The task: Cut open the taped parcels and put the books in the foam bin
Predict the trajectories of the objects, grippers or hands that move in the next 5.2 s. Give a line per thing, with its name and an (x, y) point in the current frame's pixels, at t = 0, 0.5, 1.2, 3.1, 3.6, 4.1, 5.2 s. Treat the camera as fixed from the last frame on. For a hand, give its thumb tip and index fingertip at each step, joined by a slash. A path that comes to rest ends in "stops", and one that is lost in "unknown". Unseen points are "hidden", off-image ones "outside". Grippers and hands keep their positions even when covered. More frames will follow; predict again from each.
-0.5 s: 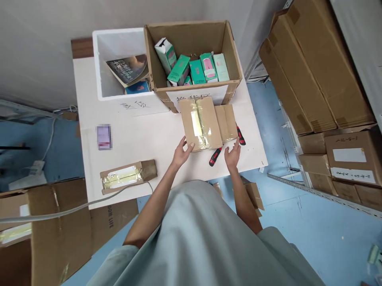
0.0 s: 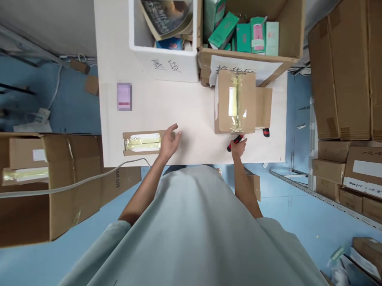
small taped cardboard parcel: (146, 143) (153, 143) (164, 141) (167, 142) (165, 142) (164, 143) (158, 143)
red and black utility knife: (235, 143) (206, 145) (139, 149) (178, 147) (187, 147) (192, 146) (182, 150)
left hand: (180, 131)/(177, 125) (132, 146)/(129, 140) (145, 148)/(147, 142) (146, 146)/(148, 139) (146, 146)/(147, 140) (148, 144)/(147, 140) (176, 142)/(178, 142)

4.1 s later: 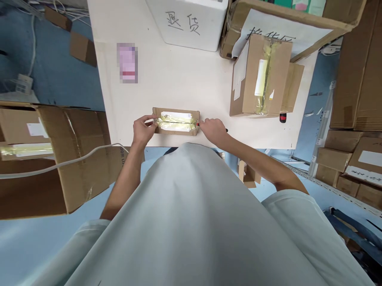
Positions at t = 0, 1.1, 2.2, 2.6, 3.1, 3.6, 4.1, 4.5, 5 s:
small taped cardboard parcel: (176, 122) (172, 122) (173, 122) (174, 122) (175, 122) (170, 122) (169, 116) (155, 118) (162, 115)
red and black utility knife: (211, 127) (202, 130) (197, 139) (200, 139) (201, 141) (218, 138) (201, 143) (168, 111) (189, 125)
left hand: (161, 121)/(158, 117) (192, 121)/(193, 121) (192, 120)/(192, 121) (191, 121)/(192, 121) (190, 122)/(193, 120) (194, 135)/(201, 108) (171, 133)/(167, 95) (147, 135)/(142, 100) (158, 135)/(142, 94)
right hand: (210, 127)/(206, 129) (203, 134)/(202, 125) (198, 146)/(198, 135) (202, 143)/(201, 133) (202, 146)/(198, 138) (216, 132)/(218, 124) (196, 135)/(211, 127) (159, 102)/(178, 89) (182, 118)/(194, 109)

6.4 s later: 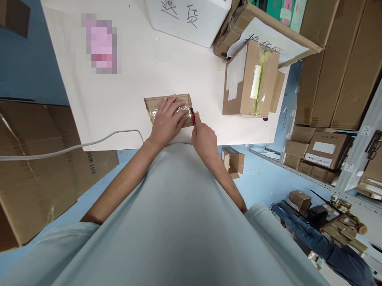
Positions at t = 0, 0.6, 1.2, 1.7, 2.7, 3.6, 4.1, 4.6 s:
small taped cardboard parcel: (171, 110) (172, 113) (172, 114) (174, 114) (172, 116) (156, 116) (162, 122) (176, 123)
red and black utility knife: (194, 118) (197, 126) (194, 120) (202, 124) (155, 129) (205, 117) (203, 119) (213, 117)
left hand: (189, 117)/(190, 114) (190, 119)/(191, 118) (189, 120)/(190, 118) (182, 115)/(181, 105) (155, 109)/(155, 104) (130, 110)/(128, 103) (134, 121)/(133, 121) (159, 123)/(149, 116)
right hand: (196, 129)/(194, 112) (197, 141)/(195, 121) (196, 131)/(194, 113) (205, 136)/(204, 119) (162, 140)/(160, 122) (205, 124)/(208, 110) (202, 126)/(207, 114) (210, 123)/(210, 110)

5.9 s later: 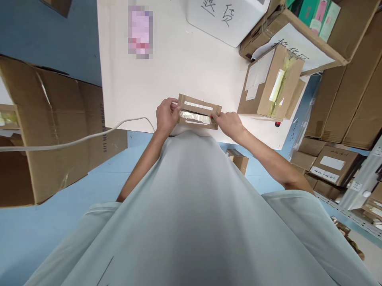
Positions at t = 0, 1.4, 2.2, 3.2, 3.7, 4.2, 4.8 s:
small taped cardboard parcel: (198, 112) (191, 111) (194, 105) (193, 104) (189, 109) stops
red and black utility knife: (216, 118) hidden (239, 124) (239, 124) (228, 116) (237, 136) (218, 125)
left hand: (184, 105)/(180, 103) (188, 125)/(194, 118) (190, 121)/(192, 121) (202, 124)/(203, 128) (201, 127)/(204, 122) (204, 130)/(205, 121) (203, 127)/(202, 124)
right hand: (217, 120)/(214, 119) (206, 113)/(202, 105) (212, 92)/(211, 98) (212, 94)/(209, 98) (218, 122)/(220, 117) (223, 135)/(214, 133) (209, 128)/(204, 127)

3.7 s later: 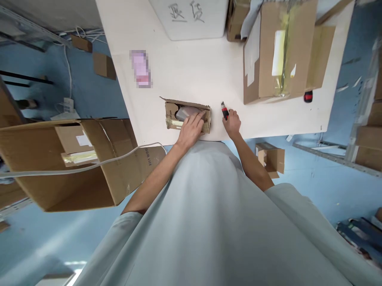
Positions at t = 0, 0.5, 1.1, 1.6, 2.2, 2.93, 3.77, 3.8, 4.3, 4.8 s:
small taped cardboard parcel: (186, 116) (189, 115) (189, 115) (188, 116) (190, 119) (180, 121) (180, 121) (180, 121) (183, 120) (146, 112)
red and black utility knife: (225, 111) (234, 131) (214, 124) (230, 109) (228, 116) stops
translucent plastic bag: (186, 114) (186, 114) (186, 114) (186, 114) (186, 117) (186, 79) (188, 81) stops
pink phone case: hidden hidden hidden hidden hidden (192, 56) (192, 81) stops
left hand: (203, 129)/(206, 124) (207, 131)/(206, 122) (206, 129)/(205, 126) (208, 131)/(205, 129) (192, 127)/(173, 102) (169, 84)/(173, 68) (175, 71)/(172, 74) (173, 71)/(170, 76) (162, 109)/(175, 116) (116, 104)/(133, 111)
right hand: (225, 118)/(228, 113) (225, 132)/(219, 131) (212, 128)/(208, 129) (230, 115)/(232, 108) (190, 125)/(196, 117) (187, 85)/(194, 85) (200, 82)/(204, 79) (202, 84)/(206, 81) (209, 112)/(206, 118) (169, 104)/(167, 108)

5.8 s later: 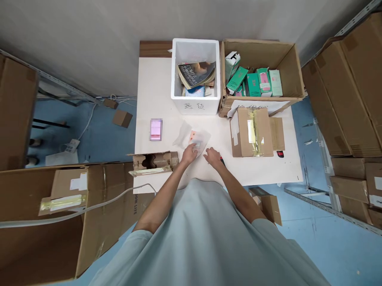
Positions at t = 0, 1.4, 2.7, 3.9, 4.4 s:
translucent plastic bag: (192, 139) (209, 145) (157, 163) (152, 163) (152, 163)
pink phone case: (195, 139) (210, 147) (181, 159) (199, 149) (200, 146)
left hand: (197, 151)/(198, 144) (203, 145)/(207, 141) (149, 165)/(151, 156) (197, 158)/(193, 152) (202, 153)/(198, 151)
right hand: (204, 155)/(205, 152) (208, 150)/(209, 145) (152, 164)/(151, 158) (206, 153)/(205, 149) (204, 155)/(203, 149)

